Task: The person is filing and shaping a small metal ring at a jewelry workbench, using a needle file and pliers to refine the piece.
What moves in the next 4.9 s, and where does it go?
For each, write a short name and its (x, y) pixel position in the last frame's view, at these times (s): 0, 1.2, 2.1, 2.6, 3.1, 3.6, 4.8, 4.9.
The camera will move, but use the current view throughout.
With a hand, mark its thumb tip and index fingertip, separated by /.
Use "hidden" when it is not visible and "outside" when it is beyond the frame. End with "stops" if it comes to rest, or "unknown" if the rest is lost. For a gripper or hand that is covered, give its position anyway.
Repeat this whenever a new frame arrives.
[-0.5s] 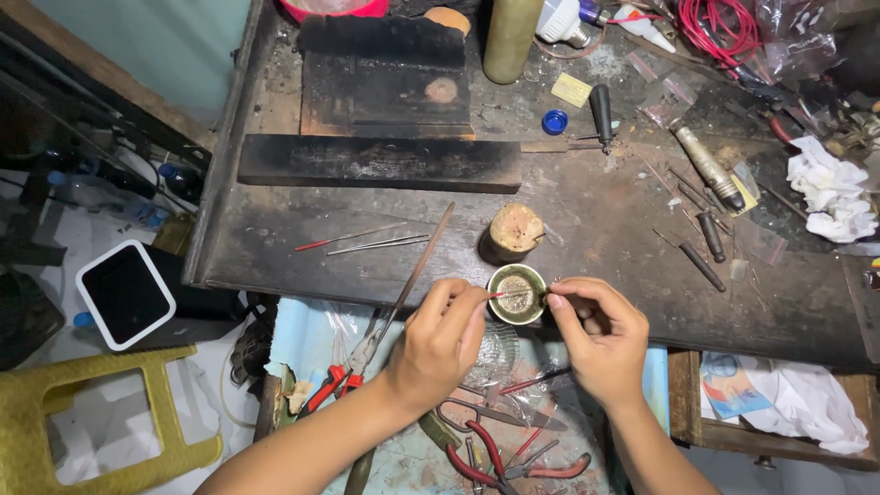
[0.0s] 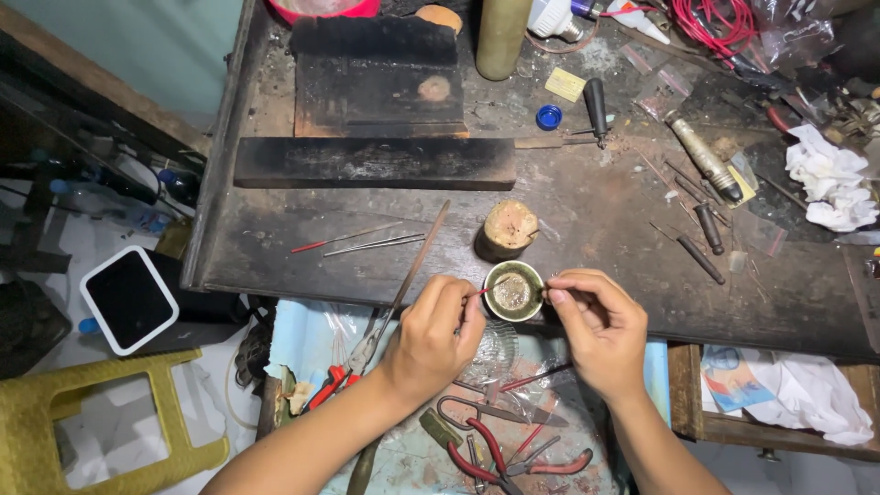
thin red-handled needle file: (490, 289) (500, 283) (516, 330) (520, 335) (521, 336) (514, 324) (527, 345) (528, 346)
small metal ring: (546, 286) (547, 310) (554, 327) (551, 333) (558, 332) (554, 330) (558, 343) (558, 345)
left hand: (475, 296)/(477, 294) (479, 289)/(478, 294) (485, 340)/(486, 335) (491, 345)/(486, 337) (489, 342)/(488, 337) (481, 324)/(484, 332) (490, 348)/(492, 343) (492, 348)/(493, 346)
right hand: (556, 288)/(553, 283) (558, 314)/(584, 309) (560, 332)/(594, 324) (555, 340)/(592, 334) (560, 338)/(581, 331) (560, 334)/(572, 336) (570, 348)/(590, 339) (569, 348)/(590, 339)

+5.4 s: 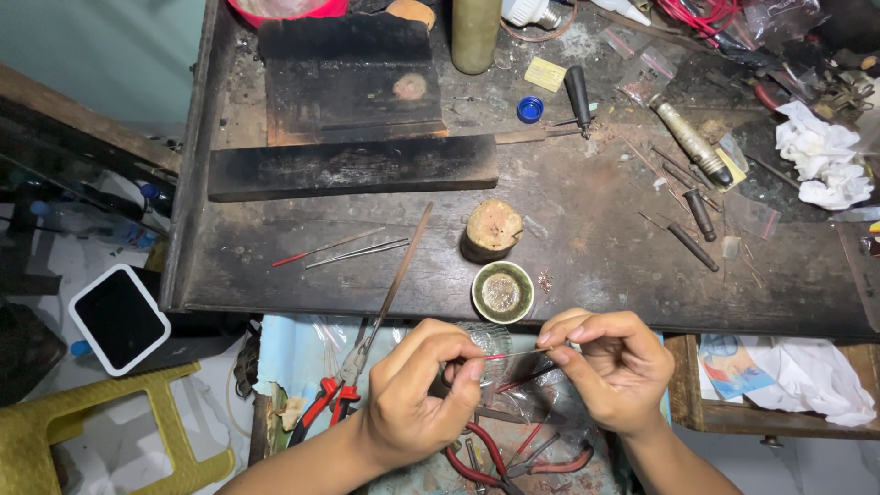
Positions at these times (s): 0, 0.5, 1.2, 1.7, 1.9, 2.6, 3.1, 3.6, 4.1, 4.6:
thin red-handled needle file: (512, 355) (509, 353) (493, 340) (487, 295) (482, 288) (484, 285) (503, 336) (504, 334) (495, 325) (485, 297)
small metal ring: (546, 348) (544, 348) (538, 343) (541, 325) (547, 319) (543, 317) (536, 328) (535, 328) (535, 328) (550, 327)
left hand: (473, 358)/(475, 355) (473, 355)/(475, 352) (455, 343)/(462, 346) (462, 304)/(464, 303) (460, 299)/(459, 302) (464, 296)/(459, 301) (473, 345)/(473, 339) (475, 346)/(472, 338) (459, 333)/(464, 334) (466, 308)/(466, 306)
right hand: (556, 351)/(576, 341) (555, 348)/(576, 338) (552, 344)/(572, 337) (554, 325)/(567, 321) (563, 318)/(581, 312) (557, 316)/(577, 308) (546, 329)/(569, 319) (547, 330)/(572, 323) (547, 329)/(565, 325) (563, 326)/(566, 321)

